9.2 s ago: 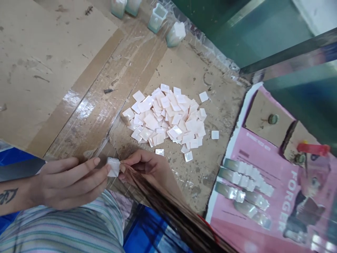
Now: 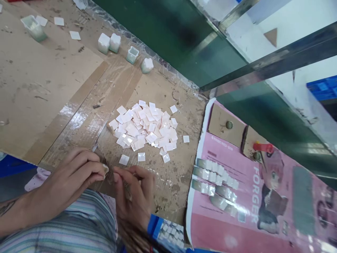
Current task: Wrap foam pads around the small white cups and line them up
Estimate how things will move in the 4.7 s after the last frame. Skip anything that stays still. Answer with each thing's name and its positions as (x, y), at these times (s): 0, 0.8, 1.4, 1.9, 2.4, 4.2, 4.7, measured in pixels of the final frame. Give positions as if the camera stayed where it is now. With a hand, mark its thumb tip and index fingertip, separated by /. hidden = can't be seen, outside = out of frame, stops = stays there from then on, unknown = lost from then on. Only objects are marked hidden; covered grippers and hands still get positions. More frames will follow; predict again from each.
small white cup with yellow interior: (105, 169) (99, 172) (100, 172) (100, 172) (100, 172) (100, 175) (98, 174)
left hand: (98, 172)/(104, 175) (98, 174)/(107, 157) (94, 145)/(97, 132) (106, 129)/(104, 129) (102, 126)/(98, 129) (105, 178)/(105, 168) (100, 182)/(102, 164)
right hand: (119, 173)/(115, 167) (108, 176)/(103, 176) (126, 197)/(123, 197) (117, 184)/(111, 184) (127, 175)/(122, 170) (128, 169)/(132, 159) (130, 171)/(124, 165)

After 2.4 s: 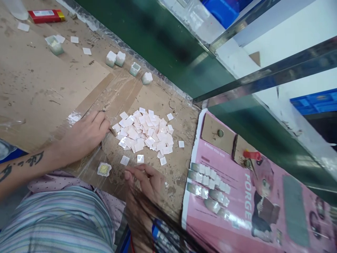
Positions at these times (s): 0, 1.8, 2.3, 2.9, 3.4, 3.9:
white square foam pad: (125, 160) (125, 160) (129, 161) (143, 171) (147, 174) (147, 173)
left hand: (108, 128)/(103, 131) (107, 176)/(108, 166) (103, 179)/(105, 163) (122, 154)/(122, 162) (120, 151)/(122, 158) (99, 171)/(103, 176)
right hand: (129, 173)/(124, 167) (129, 168)/(133, 159) (131, 170)/(126, 164) (144, 179)/(143, 174) (146, 183)/(147, 177) (148, 183)/(147, 180)

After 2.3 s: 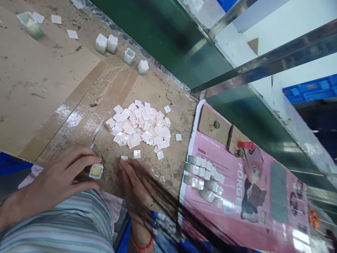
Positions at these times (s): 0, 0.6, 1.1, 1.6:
white square foam pad: (124, 158) (139, 167) (143, 170) (143, 170)
left hand: (97, 178)/(99, 161) (116, 151)/(116, 159) (115, 148)/(117, 155) (92, 171)/(96, 176)
right hand: (126, 167)/(121, 162) (141, 176)/(139, 172) (142, 179)/(143, 174) (145, 179)/(143, 177)

